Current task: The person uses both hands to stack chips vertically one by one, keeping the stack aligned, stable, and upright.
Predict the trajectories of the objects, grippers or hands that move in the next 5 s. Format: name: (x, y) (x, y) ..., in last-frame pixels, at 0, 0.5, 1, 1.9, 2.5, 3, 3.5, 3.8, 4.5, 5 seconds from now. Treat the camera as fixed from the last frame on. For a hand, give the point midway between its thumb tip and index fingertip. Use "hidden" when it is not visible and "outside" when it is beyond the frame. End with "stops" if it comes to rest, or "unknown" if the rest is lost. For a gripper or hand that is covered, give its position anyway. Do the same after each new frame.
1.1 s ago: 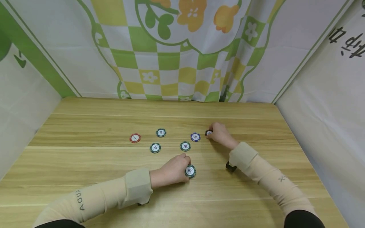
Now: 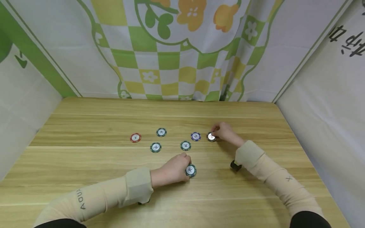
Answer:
black poker chip: (212, 137) (210, 142) (208, 146) (202, 157) (196, 164) (193, 169) stops
right hand: (206, 133) (206, 138) (204, 142) (198, 151) (193, 159) (190, 163) (188, 164) (188, 164) (188, 163) (191, 152)

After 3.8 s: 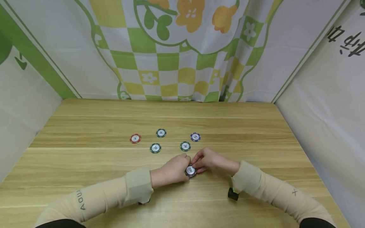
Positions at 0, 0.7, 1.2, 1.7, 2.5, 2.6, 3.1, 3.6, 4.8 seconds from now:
blue poker chip: (195, 137) (195, 137) (195, 137) (195, 137) (195, 137) (195, 136) (195, 137) (195, 136) (201, 144)
right hand: (188, 165) (188, 163) (191, 153) (189, 143) (188, 134) (189, 133) (189, 137) (189, 137) (195, 139)

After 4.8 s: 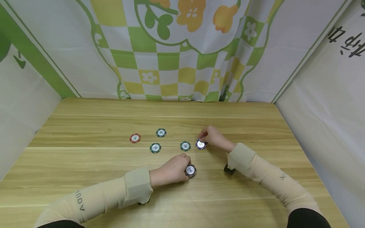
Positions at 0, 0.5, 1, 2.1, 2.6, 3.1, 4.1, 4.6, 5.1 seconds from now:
blue poker chip: (201, 144) (202, 148) (201, 153) (195, 164) (194, 167) (193, 168) (190, 170) stops
right hand: (195, 139) (197, 143) (197, 148) (192, 159) (190, 161) (189, 162) (187, 163) (184, 149) (181, 144)

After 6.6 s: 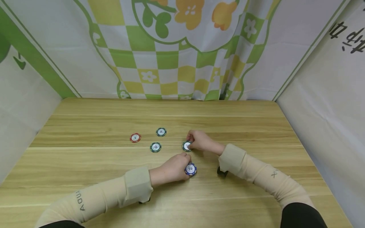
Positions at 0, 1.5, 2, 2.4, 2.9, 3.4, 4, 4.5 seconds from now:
green poker chip: (188, 146) (196, 154) (197, 161) (195, 164) (194, 166) (191, 168) stops
right hand: (183, 143) (192, 150) (194, 155) (192, 159) (191, 161) (189, 164) stops

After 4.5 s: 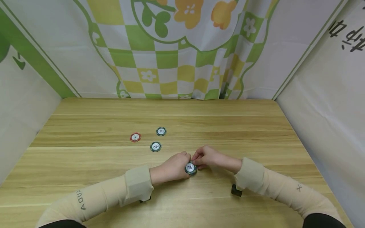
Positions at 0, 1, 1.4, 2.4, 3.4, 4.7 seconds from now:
left hand: (184, 169) (184, 170) (184, 169) (178, 155) (158, 126) (158, 133)
right hand: (188, 162) (189, 170) (188, 170) stops

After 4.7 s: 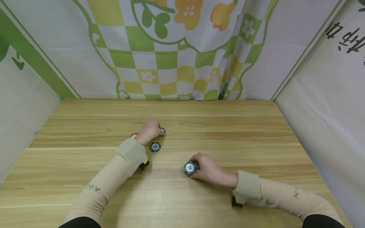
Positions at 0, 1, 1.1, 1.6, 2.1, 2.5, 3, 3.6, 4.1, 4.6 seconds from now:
green poker chip: (162, 131) (162, 132) (162, 132) (165, 133) (169, 138) (173, 143) (178, 151) (184, 160) (187, 164) (189, 166)
left hand: (158, 133) (157, 128) (157, 128) (160, 128) (165, 133) (169, 138) (174, 146) (180, 153) (182, 159) (184, 160)

